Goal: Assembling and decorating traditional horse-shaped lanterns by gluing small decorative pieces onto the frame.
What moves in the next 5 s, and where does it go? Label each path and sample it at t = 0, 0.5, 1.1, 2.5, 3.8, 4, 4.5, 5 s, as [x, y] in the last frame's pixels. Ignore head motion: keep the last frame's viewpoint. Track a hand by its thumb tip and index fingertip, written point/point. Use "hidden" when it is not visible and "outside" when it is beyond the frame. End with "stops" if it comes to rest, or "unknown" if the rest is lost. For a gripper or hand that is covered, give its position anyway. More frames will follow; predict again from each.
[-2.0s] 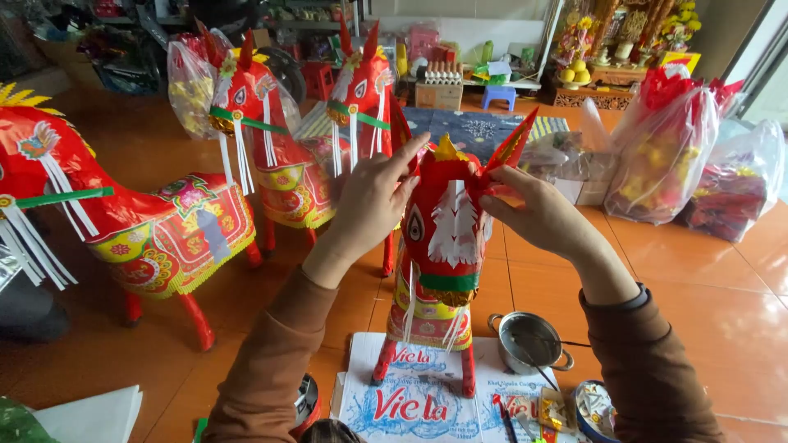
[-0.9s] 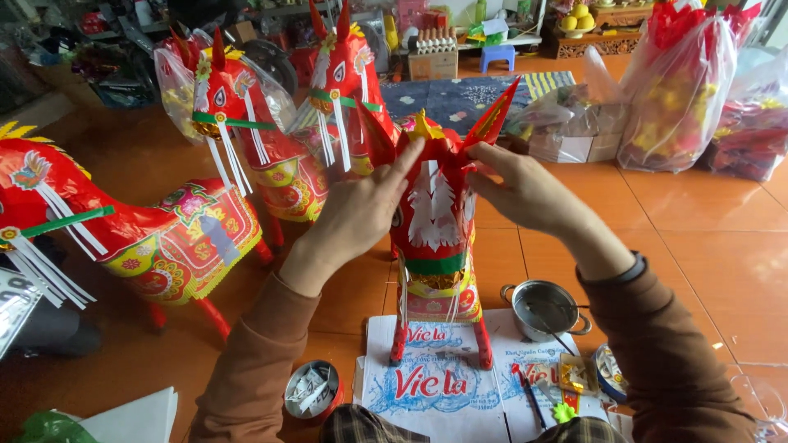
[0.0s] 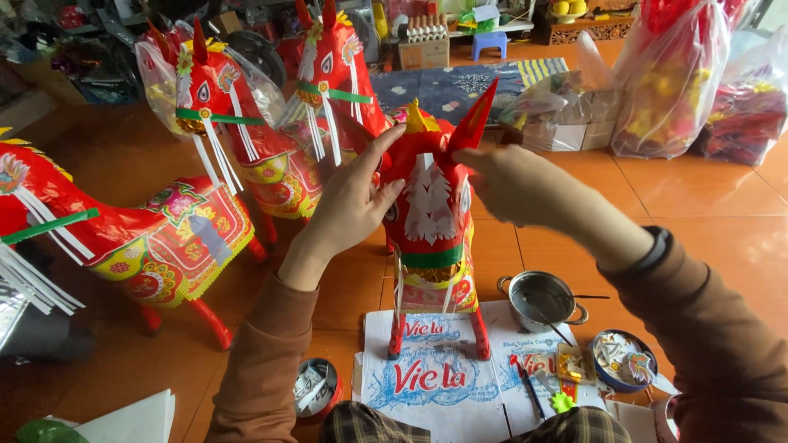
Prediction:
left hand: [402, 186]/[407, 127] [411, 172]/[414, 121] [392, 160]/[406, 110] [460, 122]/[446, 66] [424, 136]/[414, 144] [326, 217]/[316, 218] [435, 403]/[431, 402] [453, 415]/[449, 409]
right hand: [473, 174]/[457, 160] [475, 167]/[451, 153] [483, 169]/[454, 149] [477, 179]/[447, 151] [513, 274]/[490, 249] [515, 304]/[498, 279] [469, 409]/[467, 398] [468, 413]/[467, 387]

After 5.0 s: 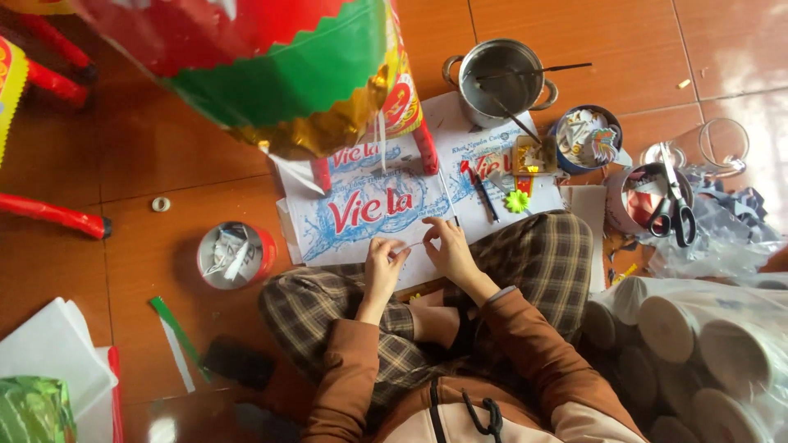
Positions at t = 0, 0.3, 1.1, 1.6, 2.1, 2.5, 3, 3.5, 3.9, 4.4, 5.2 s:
lime green paper flower: [517, 201] [517, 201] [515, 195] [461, 214] [448, 219] [429, 237] [395, 236] [404, 239] [406, 236] [405, 231] [381, 219]
thin dark glue stick: [515, 119] [515, 119] [515, 119] [515, 119] [515, 119] [515, 119] [515, 119] [515, 119] [515, 119] [503, 107] [448, 228]
left hand: [410, 249]/[404, 244] [398, 240]/[391, 242] [398, 247]/[396, 241] [413, 252]/[415, 246] [422, 269]/[422, 249] [422, 240]/[428, 232] [399, 239]/[394, 235] [406, 242]/[402, 239] [407, 243]/[403, 236] [406, 238]/[404, 230] [380, 228]/[376, 215]
right hand: [426, 244]/[422, 220] [469, 212]/[464, 195] [525, 185]/[521, 186] [459, 218]/[463, 222] [448, 224]/[445, 203] [431, 242]/[431, 211] [457, 235]/[450, 205] [461, 215]/[458, 213] [475, 201]/[467, 197] [526, 134]/[516, 114] [493, 248]/[477, 227]

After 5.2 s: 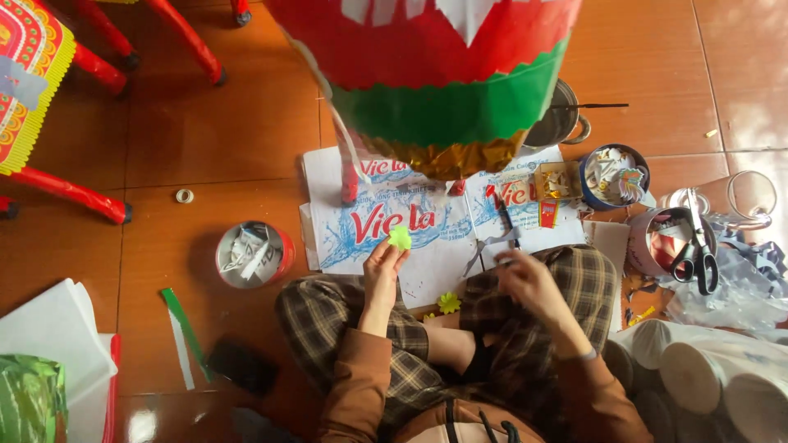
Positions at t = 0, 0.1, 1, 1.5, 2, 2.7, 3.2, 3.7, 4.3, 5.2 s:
lime green paper flower: [399, 236] [401, 236] [406, 237] [409, 244] [404, 241] [414, 247] [415, 253] [419, 254] stops
thin dark glue stick: [462, 252] [450, 263] [445, 266] [449, 248] [511, 219] [531, 147] stops
small gold paper flower centre: hidden hidden hidden hidden hidden hidden hidden hidden [622, 181] [425, 249]
left hand: [396, 245]/[393, 232] [398, 244]/[396, 231] [412, 250]/[403, 232] [412, 254]/[407, 239] [403, 246]/[400, 236] [410, 253]/[411, 245] [411, 258]/[411, 249] [415, 259]/[417, 250] [416, 256]/[418, 251] [429, 258]/[426, 245]
right hand: [507, 278]/[493, 255] [494, 293]/[483, 278] [485, 294]/[478, 286] [486, 284]/[478, 273] [517, 256]/[510, 260] [601, 178]/[601, 176] [597, 188]/[600, 190] [600, 190]/[607, 184] [615, 183]/[616, 185] [427, 251]/[429, 248]

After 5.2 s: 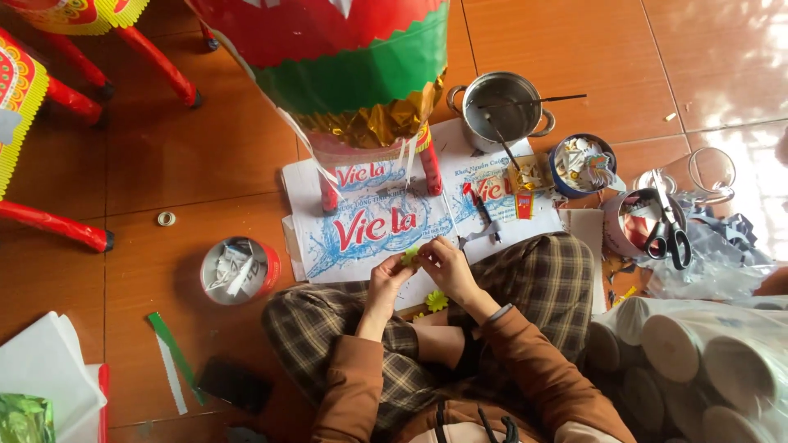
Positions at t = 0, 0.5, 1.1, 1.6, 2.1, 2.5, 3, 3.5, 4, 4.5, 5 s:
lime green paper flower: [411, 257] [413, 259] [411, 261] [413, 269] [408, 258] [408, 258] [390, 246] [394, 243] [397, 245] [417, 229] [400, 251]
thin dark glue stick: [505, 145] [505, 145] [505, 145] [505, 145] [498, 131] [488, 151] [490, 202] [436, 265] [493, 227] hidden hidden
small gold paper flower centre: [415, 256] [411, 261] hidden hidden hidden hidden hidden [393, 245] hidden hidden hidden
left hand: [419, 264]/[416, 252] [415, 261]/[412, 256] [414, 266]/[412, 259] [404, 255]/[407, 254] [406, 261]/[402, 250] [403, 258]/[404, 254] [391, 251]/[383, 236] [393, 251]/[389, 237] [394, 251]/[393, 240] [405, 228]/[410, 223] [368, 261]/[396, 247]
right hand: [417, 257]/[419, 254] [424, 258]/[416, 249] [414, 266]/[416, 259] [420, 267]/[418, 266] [488, 153]/[486, 158] [493, 183]/[499, 164] [510, 212]/[500, 214] [469, 283]/[463, 279] [490, 263]/[481, 249] [475, 175]/[475, 149] [416, 256]/[420, 256]

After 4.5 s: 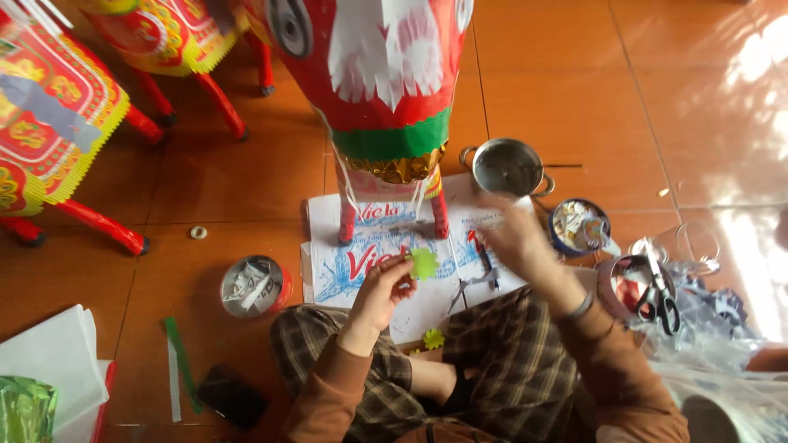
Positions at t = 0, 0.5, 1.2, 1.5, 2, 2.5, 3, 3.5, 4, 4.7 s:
red paper horse lantern: [388, 117] [388, 117] [388, 117] [388, 117] [388, 117] [388, 117] [388, 117] [373, 98] [334, 115] [368, 165]
lime green paper flower: [422, 263] [407, 267] outside outside outside outside outside [360, 16] [207, 19] hidden
small gold paper flower centre: hidden hidden outside outside outside outside outside [360, 16] [205, 14] hidden
left hand: [411, 261]/[416, 258] [380, 275]/[404, 266] outside outside outside outside outside [353, 224]/[333, 200] [334, 208]/[317, 189] [337, 256]/[337, 254]
right hand: [476, 222]/[478, 200] [419, 270]/[422, 269] outside outside outside outside outside [433, 224]/[427, 198] [400, 242]/[403, 232] [347, 276]/[346, 260]

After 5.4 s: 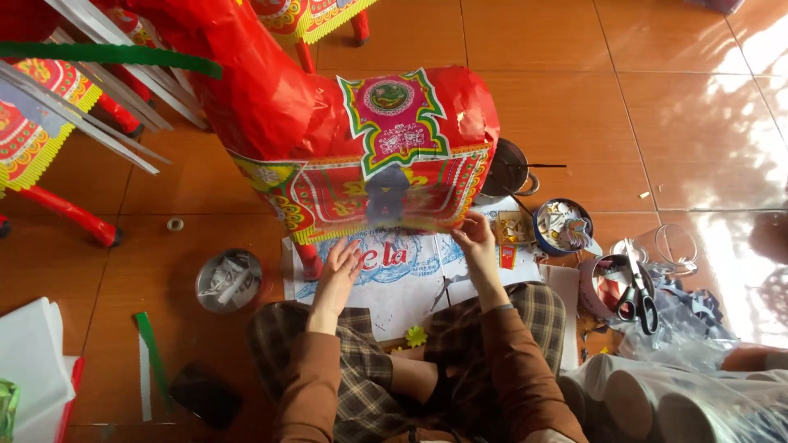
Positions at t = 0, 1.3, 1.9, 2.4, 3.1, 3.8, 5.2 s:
red paper horse lantern: [351, 148] [334, 145] [335, 147] [339, 146] [344, 152] [338, 142] [348, 137]
left hand: [352, 254]/[344, 237] [334, 255]/[325, 246] [334, 256]/[324, 245] [337, 256]/[326, 246] [339, 256]/[322, 245] [448, 134]/[438, 90] [457, 169]/[436, 104]
right hand: [449, 230]/[460, 211] [492, 161]/[494, 141] [488, 158]/[491, 157] [474, 180]/[495, 153] [485, 167]/[477, 175] [481, 164]/[471, 153] [487, 156]/[489, 164]

